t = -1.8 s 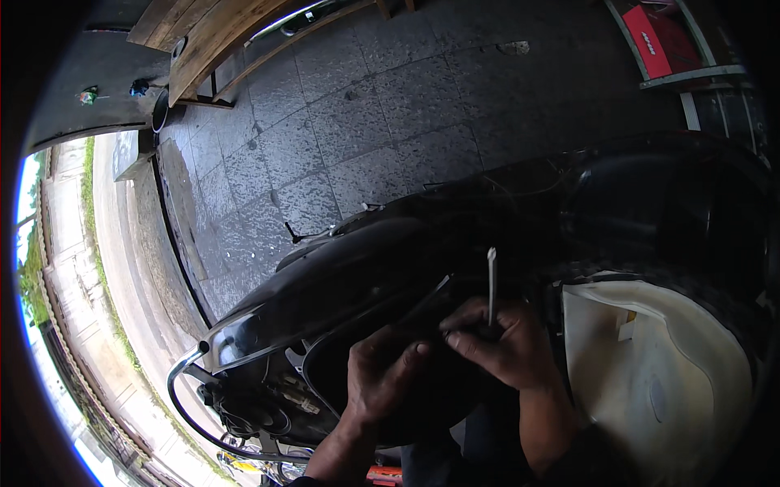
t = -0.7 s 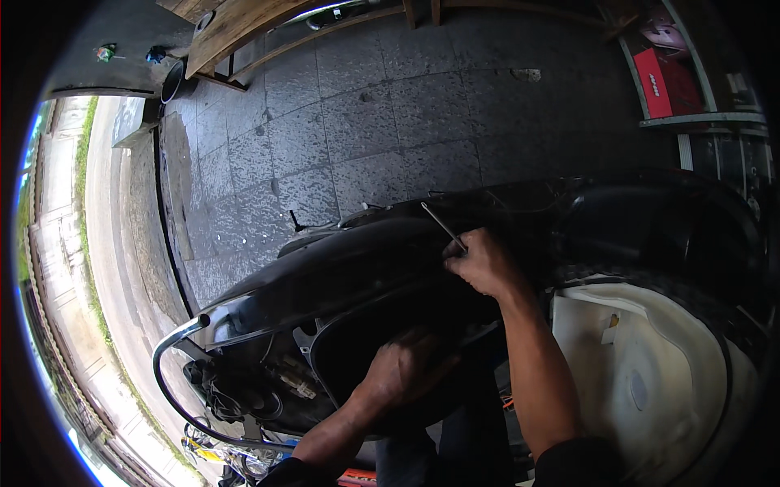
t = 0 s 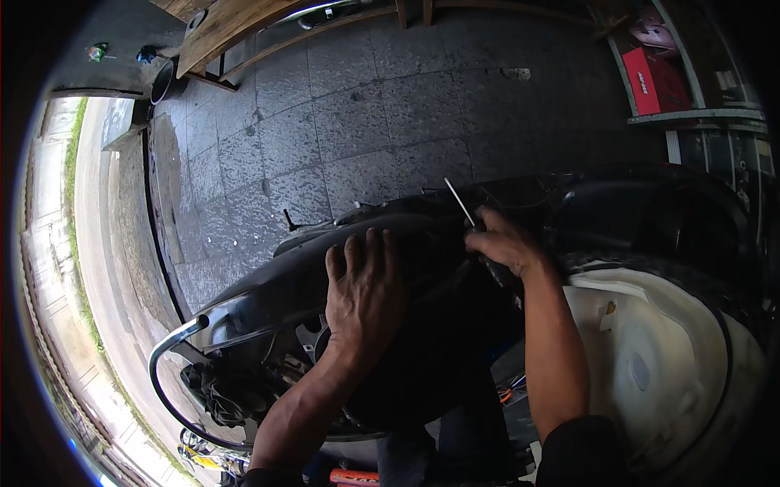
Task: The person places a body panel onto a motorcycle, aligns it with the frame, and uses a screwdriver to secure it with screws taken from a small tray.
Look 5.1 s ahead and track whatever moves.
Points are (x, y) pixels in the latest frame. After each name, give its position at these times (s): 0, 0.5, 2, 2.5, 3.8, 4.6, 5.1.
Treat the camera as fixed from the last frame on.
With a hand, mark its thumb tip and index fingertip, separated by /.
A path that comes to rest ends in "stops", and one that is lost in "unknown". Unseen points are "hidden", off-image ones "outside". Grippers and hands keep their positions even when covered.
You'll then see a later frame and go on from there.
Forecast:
red and black handled screwdriver: (478, 231) (503, 235) (500, 258) (500, 258) (498, 238) (493, 243) (496, 246)
left hand: (393, 272)/(382, 231) (400, 270)/(381, 229) (424, 296)/(391, 229) (422, 292)/(391, 228) (418, 271)/(394, 222) (402, 252)/(390, 220) (400, 251)/(392, 221)
right hand: (469, 238)/(470, 222) (517, 253)/(530, 225) (526, 263)/(532, 242) (527, 261)/(534, 242) (517, 206)/(537, 207) (511, 209)/(526, 215) (499, 233)/(525, 228)

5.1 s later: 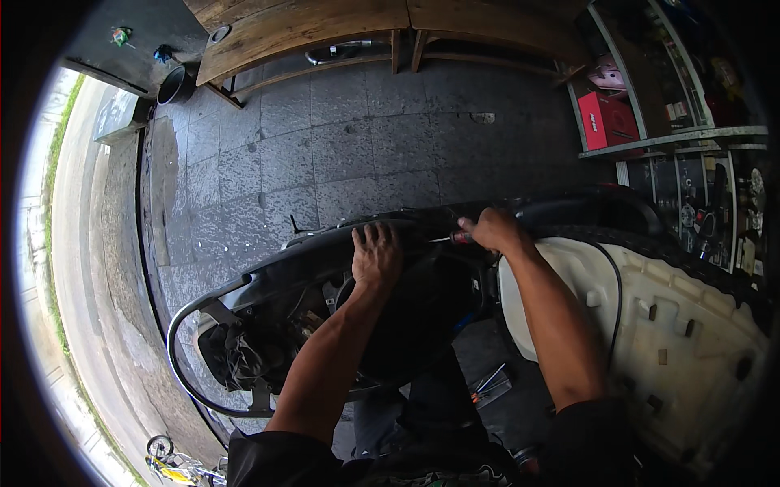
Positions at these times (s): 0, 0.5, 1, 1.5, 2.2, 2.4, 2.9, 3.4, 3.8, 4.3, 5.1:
red and black handled screwdriver: (459, 237) (460, 239) (458, 239) (459, 239) (463, 236) (450, 272) (508, 303) (351, 345) (419, 368) (384, 398) (385, 392)
black plastic cover panel with round hole: hidden hidden hidden hidden hidden hidden (453, 291) (295, 357) (296, 348) (298, 351) (301, 340)
dark grey rag: (240, 357) (240, 357) (240, 357) (240, 357) (240, 357) (240, 357) (245, 380) (244, 400) (248, 389) (242, 395) (245, 384)
left hand: (393, 242)/(387, 221) (393, 243)/(388, 220) (393, 242)/(388, 220) (395, 245)/(391, 222) (407, 241)/(399, 214) (357, 285)/(335, 256) (234, 352)/(222, 343) (244, 375)/(245, 367) (245, 360)/(248, 356) (236, 369)/(244, 358) (239, 348)/(248, 348)
right hand: (461, 227)/(480, 227) (461, 239)/(474, 226) (460, 239)/(472, 232) (471, 236)/(468, 225) (447, 238)/(450, 243) (430, 266)/(436, 263) (483, 286)/(489, 286) (328, 321)/(338, 320) (393, 361)/(395, 358) (364, 384)/(365, 386) (369, 376)/(370, 378)

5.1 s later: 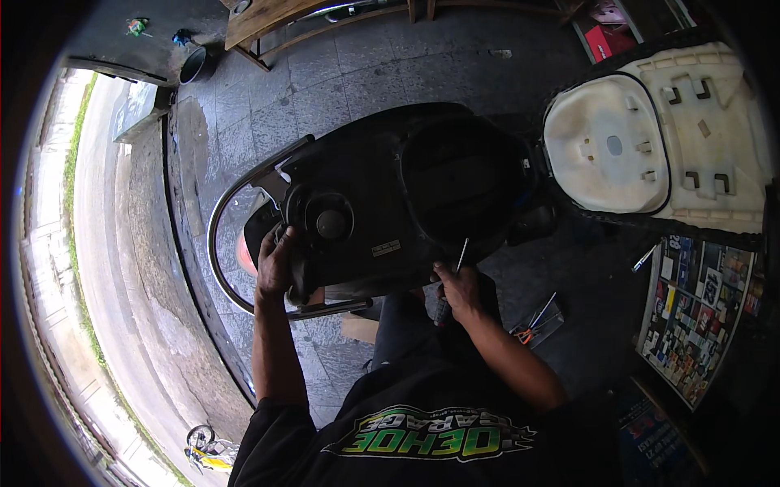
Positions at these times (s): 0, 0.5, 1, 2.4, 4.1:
red and black handled screwdriver: (455, 278) (454, 277) (458, 272) (431, 186) (516, 352)
dark grey rag: (296, 270) (302, 273) (302, 276) (305, 275) (282, 241)
left hand: (293, 224)/(302, 228) (300, 230)/(307, 237) (308, 231)/(308, 237) (314, 230)/(314, 234) (299, 242)/(288, 217)
right hand: (436, 259)/(436, 266) (437, 260)/(435, 268) (443, 250)/(441, 259) (405, 192)/(431, 188) (508, 335)/(507, 336)

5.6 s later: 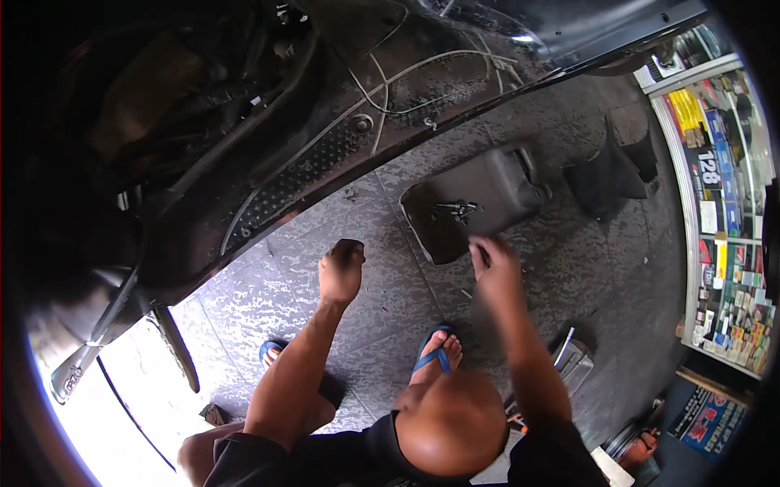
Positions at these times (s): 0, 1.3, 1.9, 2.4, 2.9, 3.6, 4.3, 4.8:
red and black handled screwdriver: (485, 308) (485, 308) (485, 308) (485, 308) (485, 308) (476, 314) (452, 308) (462, 293)
left hand: (360, 244)/(359, 244) (394, 259)/(401, 268) (388, 264)/(402, 284) (406, 265)/(417, 283) (440, 303)/(441, 316) (401, 275)/(409, 283) (390, 268)/(400, 277) (383, 269)/(393, 276)
right hand: (474, 246)/(475, 238) (447, 220)/(450, 218) (444, 220)/(446, 216) (441, 238)/(449, 234) (448, 321)/(458, 310) (475, 324)/(481, 307) (447, 302)/(455, 292) (428, 215)/(431, 216)

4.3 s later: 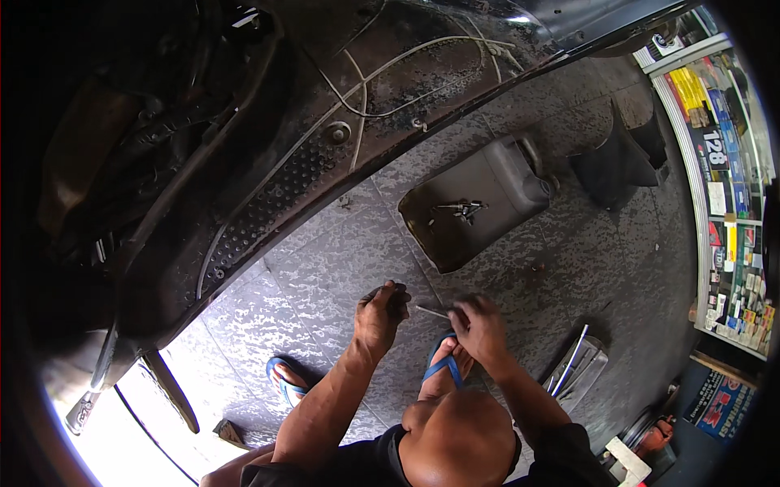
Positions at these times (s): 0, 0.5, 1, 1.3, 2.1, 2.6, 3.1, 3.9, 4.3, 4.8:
red and black handled screwdriver: (453, 319) (462, 309) (462, 309) (462, 309) (466, 319) (483, 340) hidden hidden hidden hidden
left hand: (387, 279)/(398, 286) (379, 280)/(391, 287) (410, 296)/(422, 301) (424, 307)/(434, 311) (416, 292)/(421, 295) (432, 282)/(431, 302) unknown
right hand: (449, 309)/(457, 298) (424, 218)/(427, 218) (425, 296)/(434, 289) (433, 317)/(440, 310) (464, 323)/(477, 308) (485, 324)/(486, 320) unknown

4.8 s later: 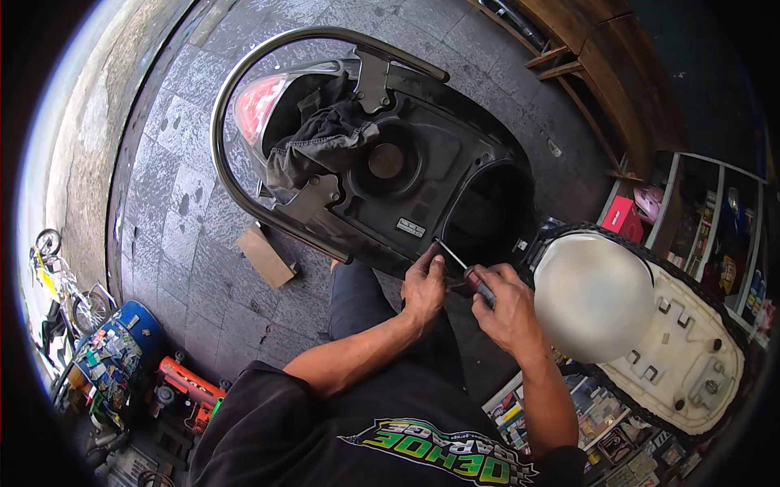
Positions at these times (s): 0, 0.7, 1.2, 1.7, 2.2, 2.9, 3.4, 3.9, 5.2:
red and black handled screwdriver: (470, 274) (464, 257) (467, 260) (468, 260) (465, 259) (466, 259) (461, 261) (464, 257) (472, 257)
left hand: (440, 252)/(437, 242) (443, 248)/(451, 247) (454, 236)/(464, 249) (432, 233)/(435, 238) (393, 254)/(391, 231) (416, 202)/(413, 171) (416, 188)/(414, 176) (413, 194)/(413, 175) (468, 251)/(467, 258)
right hand: (480, 294)/(481, 265) (477, 274)/(473, 252) (483, 284)/(489, 256) (482, 273)/(493, 245) (477, 277)/(494, 252) (479, 277)/(494, 245) (475, 279)/(483, 250) (473, 267)/(478, 255) (469, 268)/(482, 263)

